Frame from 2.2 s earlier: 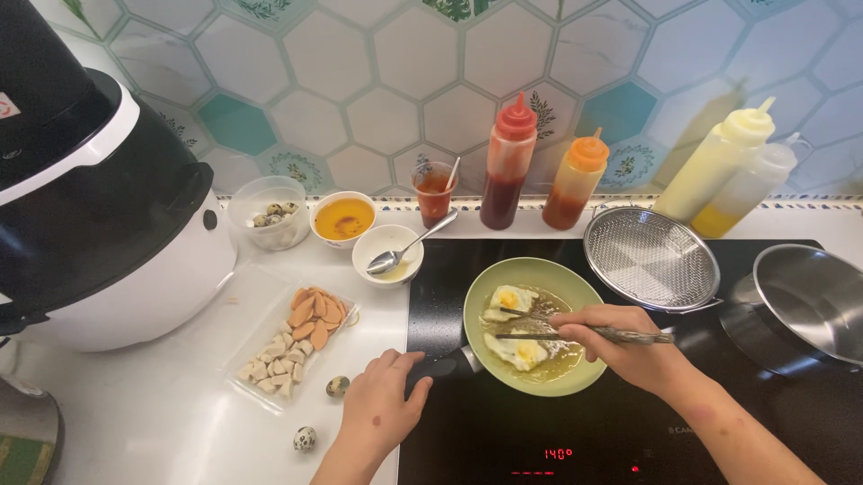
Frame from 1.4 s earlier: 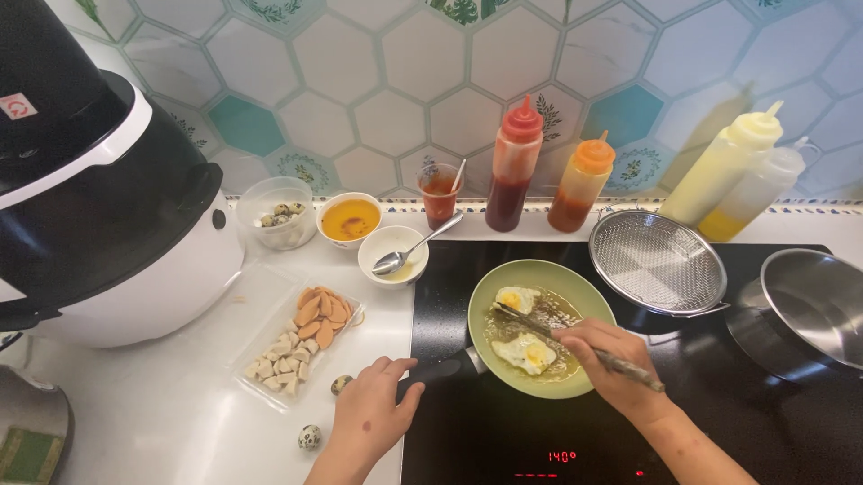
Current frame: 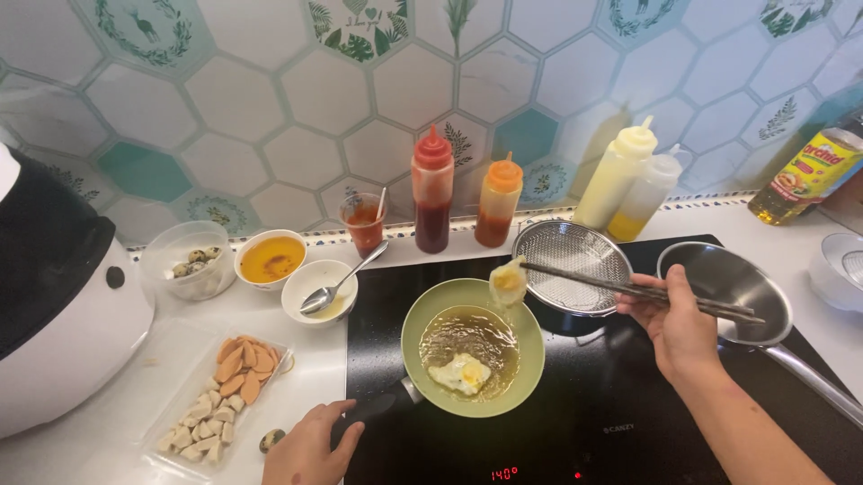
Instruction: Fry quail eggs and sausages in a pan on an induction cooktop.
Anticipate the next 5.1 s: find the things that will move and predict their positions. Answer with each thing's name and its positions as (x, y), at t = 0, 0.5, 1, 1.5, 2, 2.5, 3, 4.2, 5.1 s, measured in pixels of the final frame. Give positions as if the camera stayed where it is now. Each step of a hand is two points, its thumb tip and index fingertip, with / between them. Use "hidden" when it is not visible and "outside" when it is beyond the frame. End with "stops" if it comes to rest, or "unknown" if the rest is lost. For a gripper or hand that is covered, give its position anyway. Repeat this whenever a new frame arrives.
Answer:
pair of dark chopsticks: (639, 291) (634, 292) (538, 373) (511, 418) (579, 375) (617, 369) (571, 368) (239, 329) (189, 344)
fried quail egg: (508, 283) (559, 288) (555, 286) (555, 286) (555, 286) (555, 286) (555, 286) hidden hidden
fried quail egg: (460, 373) (460, 373) (460, 373) (460, 368) (458, 357) (477, 348) (486, 368) hidden hidden
handful of pale sausage pieces: (200, 428) (200, 428) (200, 428) (200, 428) (200, 428) (200, 428) (200, 428) (222, 400) (169, 389)
left hand: (356, 426)/(347, 401) (354, 428)/(344, 407) (353, 424)/(345, 400) (354, 426)/(348, 402) (355, 429)/(348, 403) (355, 429)/(347, 404) (348, 423)/(342, 403) (232, 389)/(223, 378) (162, 367)/(179, 355)
right hand: (678, 269)/(633, 281) (639, 270)/(621, 276) (523, 375)/(516, 364) (491, 414)/(488, 407) (613, 351)/(574, 366) (640, 346)/(605, 357) (565, 351)/(550, 352) (205, 350)/(222, 343) (171, 367)/(171, 360)

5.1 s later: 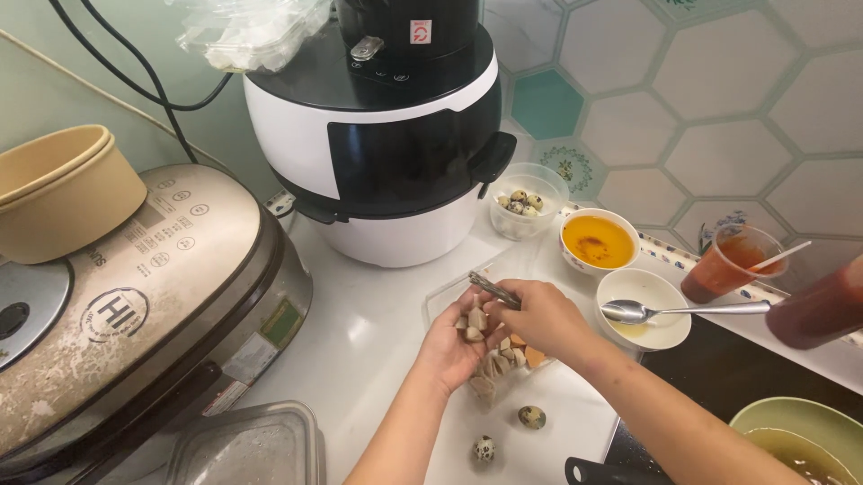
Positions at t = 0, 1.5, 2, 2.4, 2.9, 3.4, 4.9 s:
pair of dark chopsticks: (510, 298) (514, 345) (549, 359) (544, 353) (492, 316) (493, 347) outside
handful of pale sausage pieces: (473, 323) (437, 337) (430, 334) (436, 337) (439, 332) (429, 337) (525, 347)
left hand: (467, 294)/(482, 293) (434, 308)/(452, 312) (442, 301)/(447, 309) (448, 309)/(451, 313) (440, 294)/(451, 305) (428, 301)/(438, 307) (513, 301)/(529, 313)
right hand: (489, 309)/(485, 299) (494, 355)/(502, 345) (494, 372)/(484, 353) (492, 371)/(492, 359) (468, 349)/(482, 330) (488, 367)/(499, 360) outside/(855, 339)

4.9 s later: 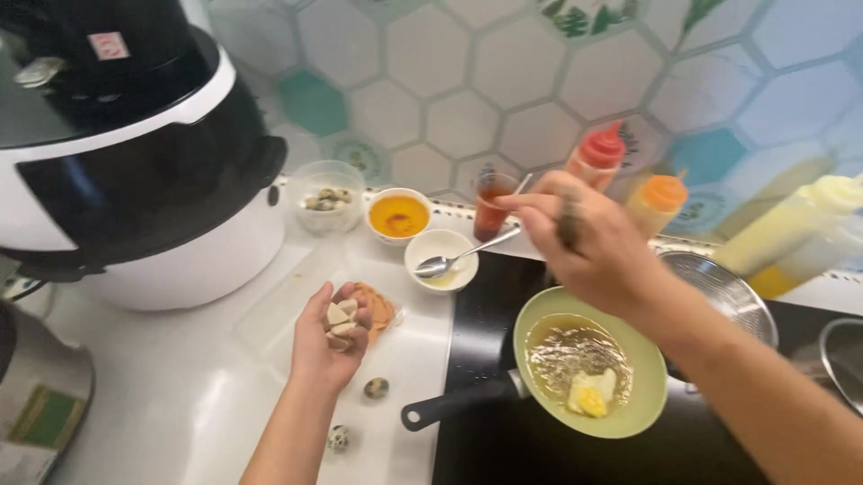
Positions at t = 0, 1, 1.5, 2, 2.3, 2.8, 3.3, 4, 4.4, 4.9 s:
pair of dark chopsticks: (569, 222) (744, 439) (822, 429) (835, 423) (850, 420) outside (779, 340) (737, 402) (670, 412) (653, 386)
fried quail egg: (591, 392) (603, 393) (665, 359) (674, 356) (681, 348) (701, 313) (691, 314) (688, 305) stops
handful of pale sausage pieces: (343, 319) (499, 344) (513, 332) (582, 374) (621, 394) (621, 394) (621, 394) (621, 394) (596, 372) (576, 382)
left hand: (329, 285)/(347, 289) (504, 309)/(492, 319) (533, 333)/(517, 337) (582, 388)/(589, 372) (593, 359)/(586, 344) (459, 382)/(438, 384) (465, 419)/(434, 400) (476, 418)/(454, 398) (480, 418)/(456, 402) (487, 414)/(476, 381)
right hand: (523, 212)/(512, 216) (750, 417)/(714, 419) outside/(799, 407) outside/(816, 401) outside/(831, 403) outside/(853, 358) (795, 327)/(760, 332) (726, 395)/(712, 382) (656, 411)/(646, 398) (656, 380)/(646, 371)

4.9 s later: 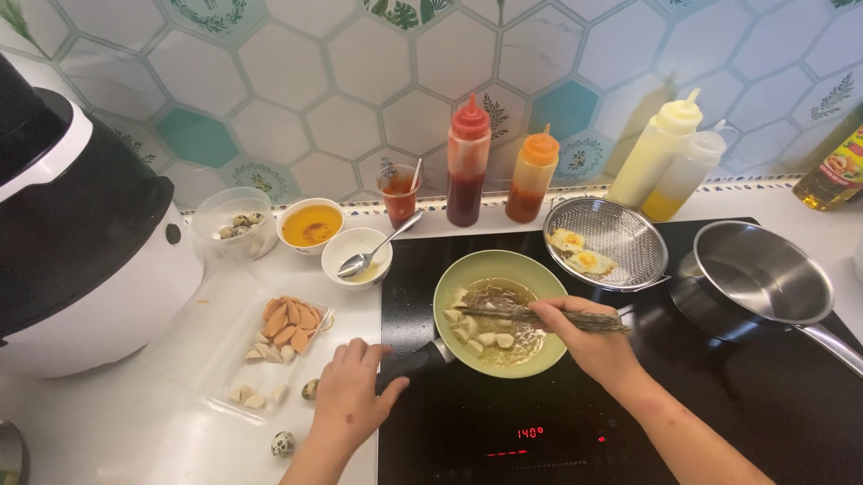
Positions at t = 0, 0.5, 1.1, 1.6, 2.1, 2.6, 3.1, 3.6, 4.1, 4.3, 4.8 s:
pair of dark chopsticks: (542, 317) (620, 317) (573, 298) (542, 332) (569, 332) (556, 295) (581, 300) (558, 314) (548, 332) (600, 314) (564, 321)
handful of pale sausage pieces: (476, 330) (483, 316) (483, 316) (487, 317) (485, 312) (492, 307) (490, 318) (485, 329) (485, 335) (495, 327) (482, 323)
left hand: (402, 380)/(387, 353) (520, 473)/(492, 458) (427, 406)/(406, 410) (403, 384)/(380, 368) (403, 382)/(382, 366) (403, 384)/(383, 375) (405, 384)/(386, 368) (403, 384)/(388, 375) stops
right hand: (542, 310)/(536, 305) (614, 297)/(602, 303) (569, 291)/(563, 291) (546, 314)/(532, 320) (570, 322)/(555, 324) (556, 288)/(550, 282) (574, 294)/(564, 293) (550, 310)/(540, 311) (548, 316)/(536, 323) (592, 300)/(582, 308) (558, 312)/(546, 317)

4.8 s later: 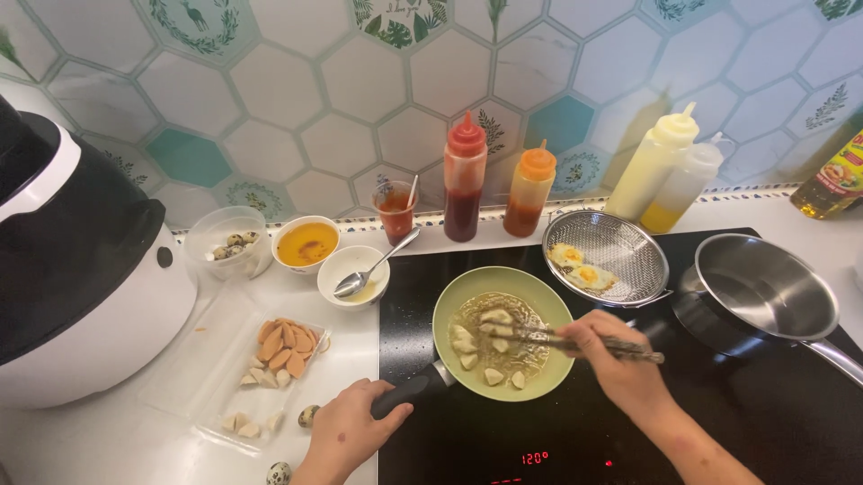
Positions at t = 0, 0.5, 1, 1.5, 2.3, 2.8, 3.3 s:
pair of dark chopsticks: (572, 342) (538, 353) (553, 350) (597, 340) (542, 330) (612, 358) (591, 326)
handful of pale sausage pieces: (488, 345) (486, 357) (492, 358) (491, 345) (480, 352) (498, 363) (484, 341)
right hand: (565, 333)/(553, 338) (538, 344)/(529, 347) (553, 344)/(545, 343) (598, 328)/(589, 328) (538, 328)/(530, 325) (610, 332)/(602, 350) (586, 318)/(577, 323)

